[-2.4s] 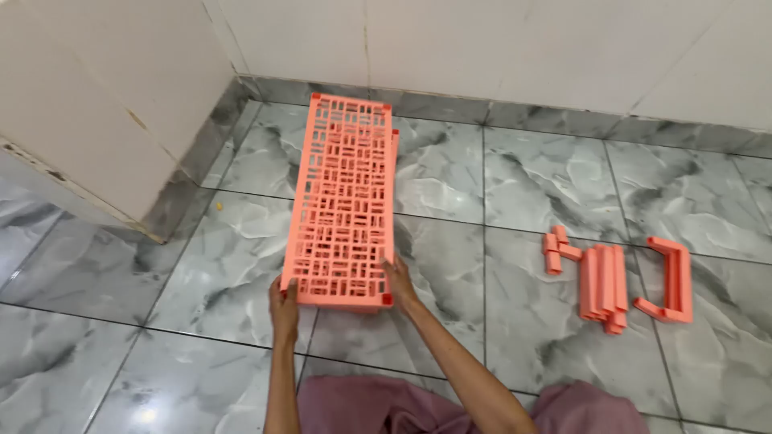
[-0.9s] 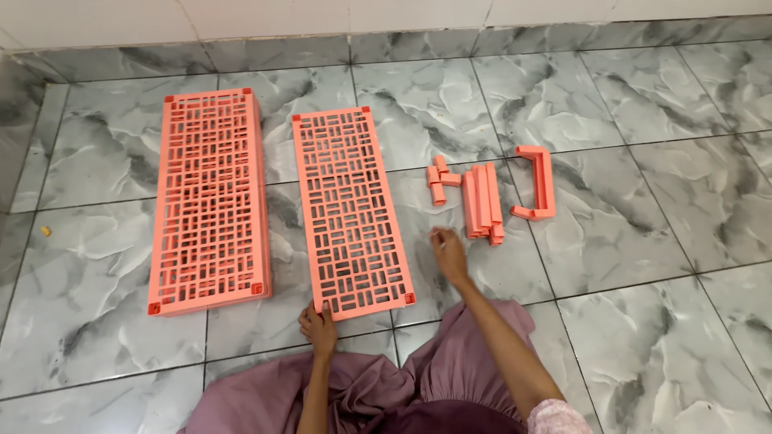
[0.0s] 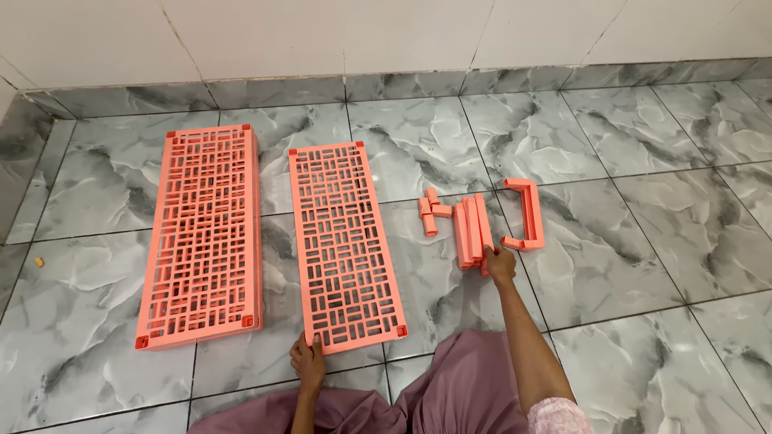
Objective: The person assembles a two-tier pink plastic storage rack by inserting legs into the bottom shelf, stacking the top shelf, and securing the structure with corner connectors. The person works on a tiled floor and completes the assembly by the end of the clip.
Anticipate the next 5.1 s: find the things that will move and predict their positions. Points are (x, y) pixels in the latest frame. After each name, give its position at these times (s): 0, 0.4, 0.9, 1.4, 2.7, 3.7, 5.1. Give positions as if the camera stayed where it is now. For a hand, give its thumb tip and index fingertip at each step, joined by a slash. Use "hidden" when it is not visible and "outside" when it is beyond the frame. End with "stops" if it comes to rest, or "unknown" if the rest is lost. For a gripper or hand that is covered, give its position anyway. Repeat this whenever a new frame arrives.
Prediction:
pink lattice shelf panel: (344, 244) (346, 245) (341, 258) (335, 253) (332, 255) (337, 253) (345, 244)
pink square tube leg: (485, 227) (506, 226) (429, 310) (404, 347) (399, 355) hidden (433, 357)
left hand: (319, 333)/(306, 327) (321, 335)/(307, 329) (362, 359)/(348, 340) (383, 357)/(390, 330) (407, 346)/(400, 337) (373, 346)/(338, 316) (372, 338)/(341, 310)
right hand: (485, 243)/(489, 249) (509, 237)/(504, 253) (453, 296)/(454, 276) (414, 342)/(403, 312) (370, 310)/(384, 267) (369, 309)/(388, 262) (466, 257)/(488, 255)

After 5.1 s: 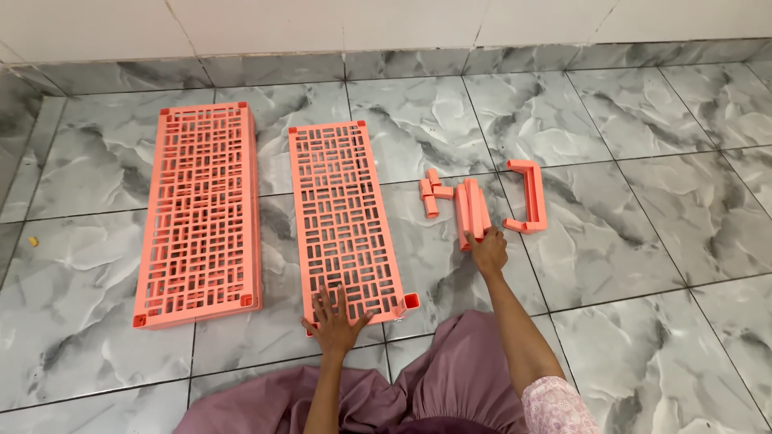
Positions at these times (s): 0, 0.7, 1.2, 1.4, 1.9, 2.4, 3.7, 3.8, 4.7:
pink lattice shelf panel: (343, 222) (360, 244) (351, 251) (351, 255) (351, 249) (353, 249) (356, 250) (357, 246) (353, 254)
pink square tube leg: (475, 210) (413, 238) (342, 348) (347, 338) stops
left hand: (370, 314)/(339, 287) (343, 339)/(340, 319) (330, 360)/(328, 336) (336, 359)/(335, 332) (344, 349)/(339, 331) (347, 350)/(342, 336) (347, 350)/(344, 336) (348, 350)/(344, 335) (358, 347)/(328, 319)
right hand: (464, 235)/(486, 233) (429, 244)/(441, 228) (344, 345)/(347, 325) (345, 351)/(345, 329) (343, 362)/(339, 336) (344, 360)/(343, 332) (323, 305)/(340, 327) (319, 306)/(337, 330) (393, 265)/(406, 279)

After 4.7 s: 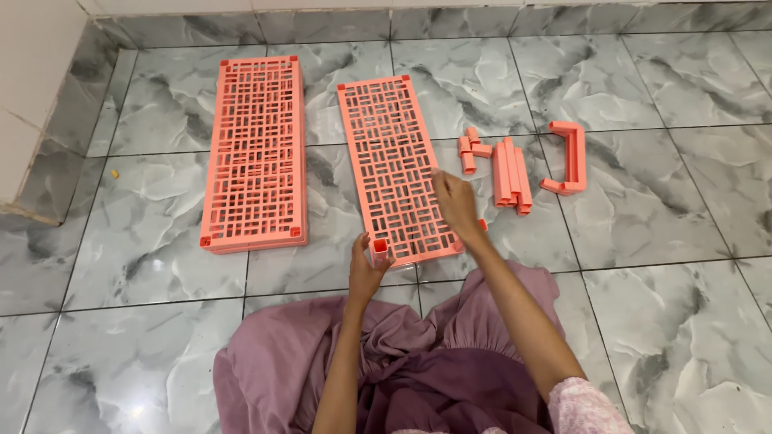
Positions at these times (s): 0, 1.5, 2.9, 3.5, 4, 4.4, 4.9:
pink lattice shelf panel: (394, 169) (366, 206) (450, 200) (393, 170) (375, 163) (379, 161) (382, 158)
pink square tube leg: (480, 227) (360, 285) (322, 109) (328, 66) (317, 55) (323, 49) (326, 49)
pink square tube leg: (379, 252) (263, 273) (387, 71) (397, 54) (387, 45) (393, 43) (396, 41)
pink square tube leg: hidden hidden hidden hidden (516, 169) (519, 168) (491, 149)
left hand: (391, 260)/(365, 234) (370, 287)/(363, 280) (343, 197)/(324, 184) (376, 257)/(365, 243) (351, 253)/(340, 240) (353, 249)/(343, 237) (357, 261)/(348, 249)
right hand: (429, 180)/(439, 196) (419, 212)/(415, 215) (545, 249)/(546, 239) (424, 239)/(423, 239) (513, 192)/(528, 192) (515, 186)/(531, 180) (509, 170)/(516, 159)

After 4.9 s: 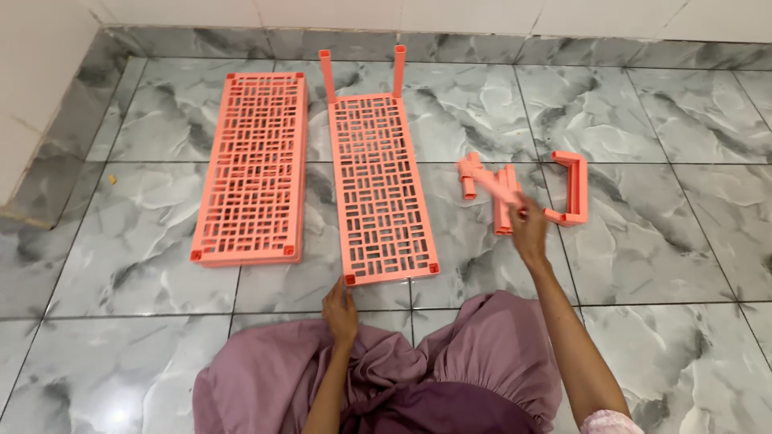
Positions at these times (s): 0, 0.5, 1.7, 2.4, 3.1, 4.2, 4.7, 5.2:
pink square tube leg: (491, 183) (349, 285) (338, 291) (339, 295) (343, 282) (343, 271) (329, 286) (326, 284)
pink square tube leg: hidden hidden hidden hidden hidden (496, 201) (481, 221) (430, 278)
left hand: (349, 292)/(340, 278) (336, 301)/(333, 276) (346, 292)/(345, 277) (347, 291)/(348, 283) (343, 288)/(342, 274) (341, 280)/(335, 271) (326, 293)/(317, 280) (377, 300)/(376, 295)
right hand: (509, 205)/(516, 194) (366, 280)/(365, 266) (319, 288)/(334, 261) (299, 259)/(309, 216) (330, 242)/(344, 210) (488, 224)/(505, 229) (497, 235)/(512, 228) (435, 265)/(440, 249)

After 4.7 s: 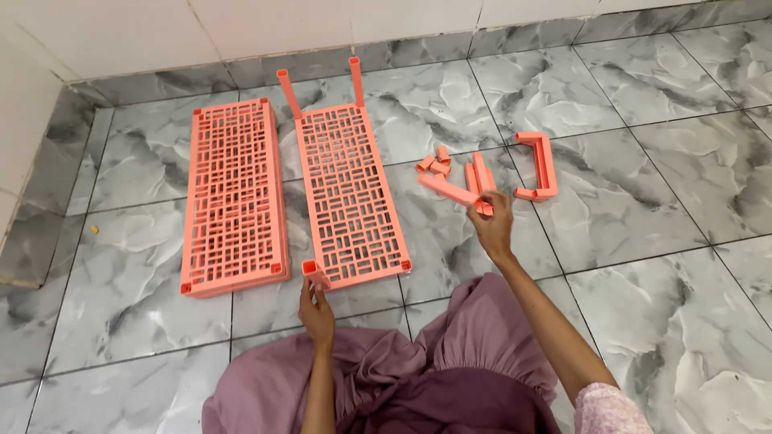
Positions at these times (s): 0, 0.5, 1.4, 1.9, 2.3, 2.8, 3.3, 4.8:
pink lattice shelf panel: (233, 194) (233, 194) (233, 194) (233, 194) (233, 194) (233, 194) (233, 194) (215, 185)
pink square tube leg: (451, 192) (411, 248) (402, 245) (398, 258) (400, 257) (402, 264) (411, 251) (411, 251)
left hand: (318, 286)/(307, 275) (368, 285)/(366, 280) (403, 251)/(400, 242) (402, 254)/(402, 248) (404, 255)/(403, 253) (408, 257)/(404, 252) (301, 279)/(302, 272) (176, 255)/(172, 248)
right hand: (469, 203)/(482, 193) (413, 239)/(416, 223) (397, 244)/(403, 230) (364, 213)/(386, 180) (372, 213)/(394, 182) (372, 219)/(390, 187) (331, 218)/(336, 190) (262, 226)/(269, 219)

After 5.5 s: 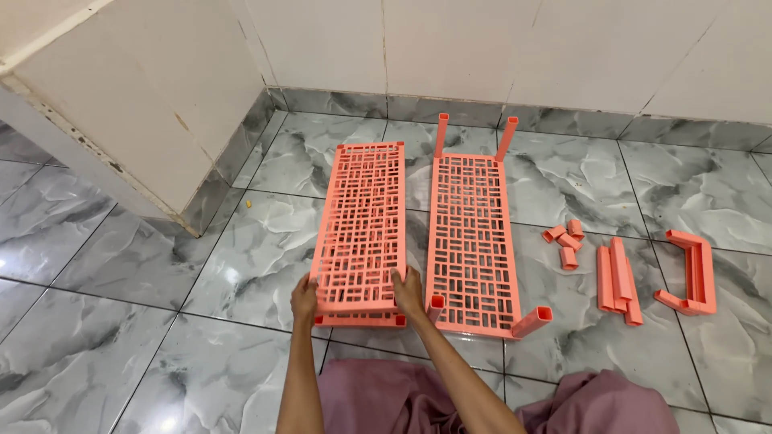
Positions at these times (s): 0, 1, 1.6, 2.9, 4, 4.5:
pink lattice shelf panel: (363, 225) (362, 214) (392, 192) (485, 203) stops
left hand: (315, 275)/(314, 268) (319, 273)/(320, 275) (340, 255)/(337, 253) (434, 258)/(427, 258) stops
right hand: (393, 269)/(395, 270) (389, 254)/(403, 249) (437, 246)/(442, 238) (540, 263)/(531, 258) stops

